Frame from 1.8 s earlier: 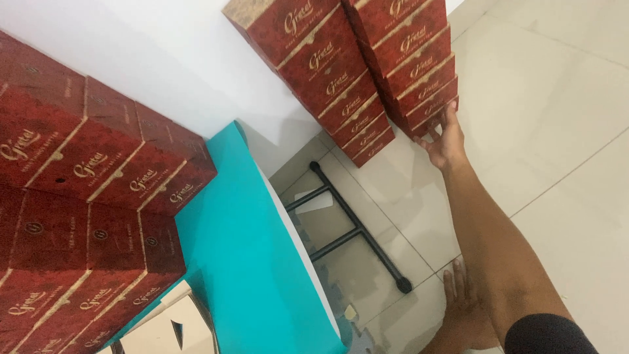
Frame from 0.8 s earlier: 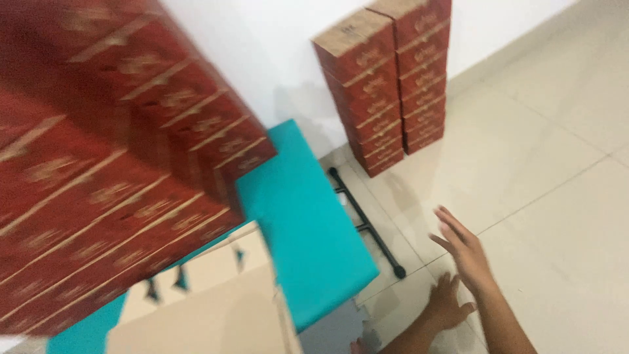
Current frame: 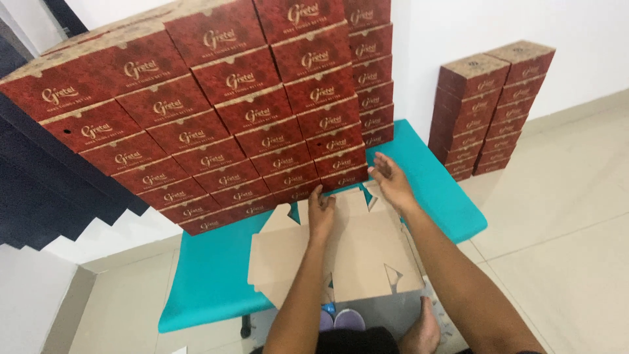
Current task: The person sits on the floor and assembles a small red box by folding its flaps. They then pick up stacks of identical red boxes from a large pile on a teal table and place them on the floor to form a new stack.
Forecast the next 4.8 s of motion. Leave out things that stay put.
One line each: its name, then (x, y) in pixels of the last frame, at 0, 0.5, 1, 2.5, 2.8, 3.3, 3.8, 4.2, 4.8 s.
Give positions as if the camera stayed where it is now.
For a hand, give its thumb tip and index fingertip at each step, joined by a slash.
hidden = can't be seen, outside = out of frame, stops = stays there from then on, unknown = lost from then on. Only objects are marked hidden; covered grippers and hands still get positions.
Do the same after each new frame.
stack of red Gretel boxes: (316, 93) (322, 87) (327, 91) (448, 65) (519, 65) (554, 97) (529, 142) (537, 158) (541, 157)
left hand: (333, 196)/(320, 187) (344, 190)/(323, 179) (332, 159)/(318, 162) (445, 128)/(432, 134) (501, 130)/(488, 136) (535, 158)/(524, 165) (513, 188)/(505, 191) (526, 195)/(511, 194) (507, 252)/(490, 240)
right hand: (367, 168)/(375, 154) (359, 163)/(365, 153) (372, 133)/(370, 140) (512, 105)/(494, 113) (596, 109)/(566, 117) (628, 145)/(595, 144) (589, 179)/(565, 178) (584, 193)/(564, 190) (536, 217)/(544, 230)

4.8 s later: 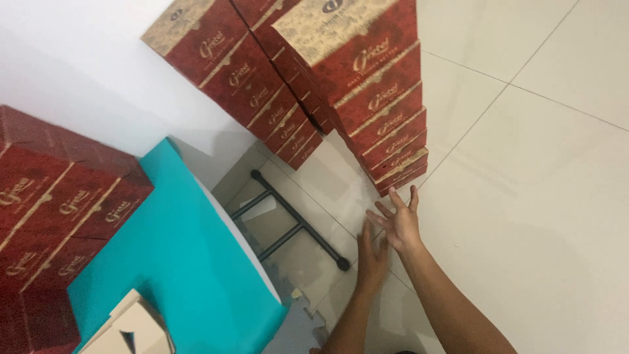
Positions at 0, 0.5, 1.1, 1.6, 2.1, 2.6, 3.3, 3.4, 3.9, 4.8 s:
stack of red Gretel boxes: (371, 98) (377, 78) (386, 59) (377, 64) (363, 86) (357, 85) (356, 70) (357, 71) (345, 13) (345, 13)
left hand: (384, 237)/(367, 221) (411, 273)/(385, 240) (408, 271)/(385, 240) (412, 275)/(385, 238) (400, 265)/(383, 235) (397, 264)/(380, 233) (398, 266)/(382, 237) (399, 268)/(382, 238) (400, 269)/(384, 239) (394, 245)/(389, 232)
right hand: (392, 188)/(413, 185) (392, 154)/(412, 160) (396, 109)/(411, 116) (384, 85)/(391, 82) (369, 89)/(373, 74) (356, 96)/(360, 78) (344, 100)/(354, 85) (345, 101)/(354, 86) (342, 112)/(354, 96) (333, 105)/(346, 88)

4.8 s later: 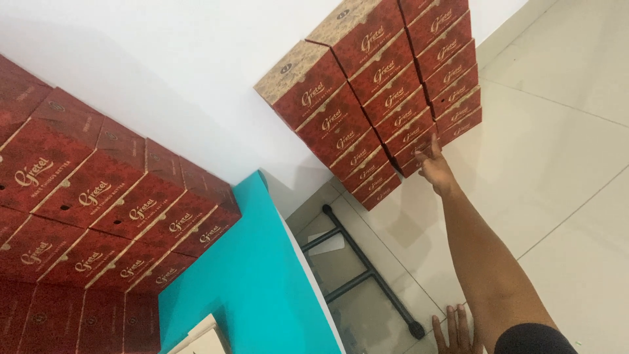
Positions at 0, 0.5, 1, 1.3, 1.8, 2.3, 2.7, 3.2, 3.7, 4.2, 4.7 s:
stack of red Gretel boxes: (69, 325) (69, 325) (69, 325) (69, 325) (17, 278) (23, 286) (13, 297) (30, 293) (46, 296) (53, 290) (0, 311)
left hand: (481, 327)/(475, 308) outside/(469, 321) outside outside outside outside outside outside outside outside outside
right hand: (416, 152)/(432, 134) (454, 305)/(451, 278) outside outside outside/(130, 316) (118, 348)/(139, 311) (118, 351)/(135, 316) (127, 344)/(145, 313) (131, 342)/(147, 311) (116, 336)/(139, 311) outside/(96, 323)

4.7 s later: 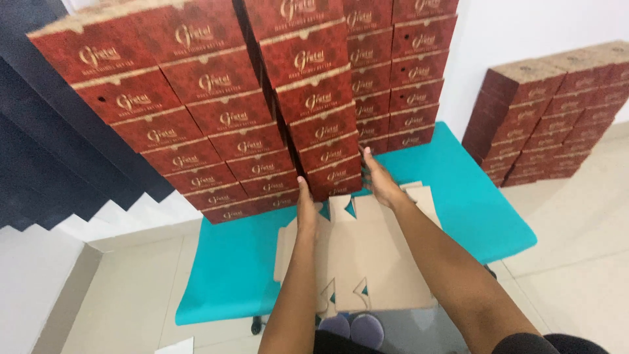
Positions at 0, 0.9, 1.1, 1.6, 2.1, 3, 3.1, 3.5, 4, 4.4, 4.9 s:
stack of red Gretel boxes: (316, 103) (333, 84) (362, 67) (514, 65) (597, 93) (530, 143) (527, 145) (514, 143) (506, 142) (502, 143) (516, 150)
left hand: (301, 168)/(304, 172) (334, 139)/(325, 145) (359, 135)/(347, 139) (515, 111)/(480, 120) (564, 153)/(539, 158) (523, 185)/(500, 193) (521, 185)/(499, 192) (511, 180)/(488, 191) (502, 182)/(483, 188) (510, 209)/(493, 211) (520, 201)/(495, 198)
right hand: (363, 140)/(358, 148) (387, 117)/(380, 130) (422, 108)/(408, 121) (594, 86)/(549, 117) outside/(622, 153) (570, 183)/(550, 180) (564, 185)/(545, 183) (549, 183)/(533, 181) (538, 184)/(526, 179) (530, 194)/(524, 203) (537, 185)/(538, 191)

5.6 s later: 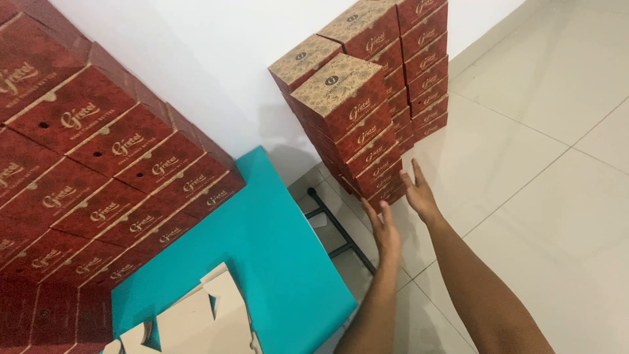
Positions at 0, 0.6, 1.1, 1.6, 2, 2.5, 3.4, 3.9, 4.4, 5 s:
left hand: (381, 197)/(363, 197) outside/(397, 350) outside outside outside outside outside outside outside outside
right hand: (402, 168)/(413, 160) (333, 143)/(351, 95) (286, 172)/(294, 123) outside/(65, 340) outside/(75, 328) outside/(69, 332) outside/(50, 336) outside outside outside

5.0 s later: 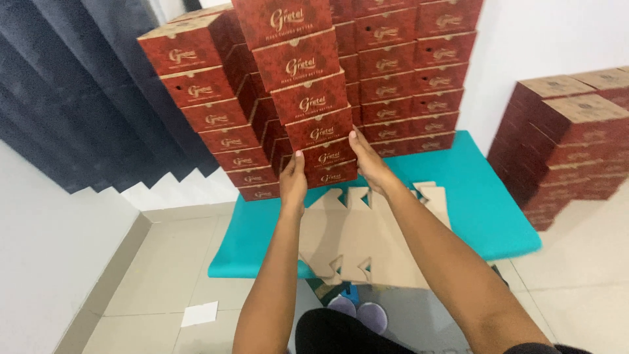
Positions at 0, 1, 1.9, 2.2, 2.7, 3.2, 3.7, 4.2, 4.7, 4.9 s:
stack of red Gretel boxes: (568, 157) (568, 157) (568, 157) (568, 157) (568, 157) (568, 157) (549, 149) (580, 143) (592, 140) (588, 146)
stack of red Gretel boxes: (307, 93) outside outside outside outside outside outside outside outside outside
left hand: (302, 147)/(299, 151) (595, 184)/(562, 178) outside/(606, 227) (617, 234)/(591, 227) (593, 220)/(570, 215) (542, 228)/(519, 218) (542, 215)/(504, 207) (564, 202)/(514, 189) (577, 177)/(521, 173) (579, 183)/(532, 182)
right hand: (348, 124)/(351, 124) outside outside outside outside outside/(613, 191) (614, 194)/(615, 201) outside outside outside

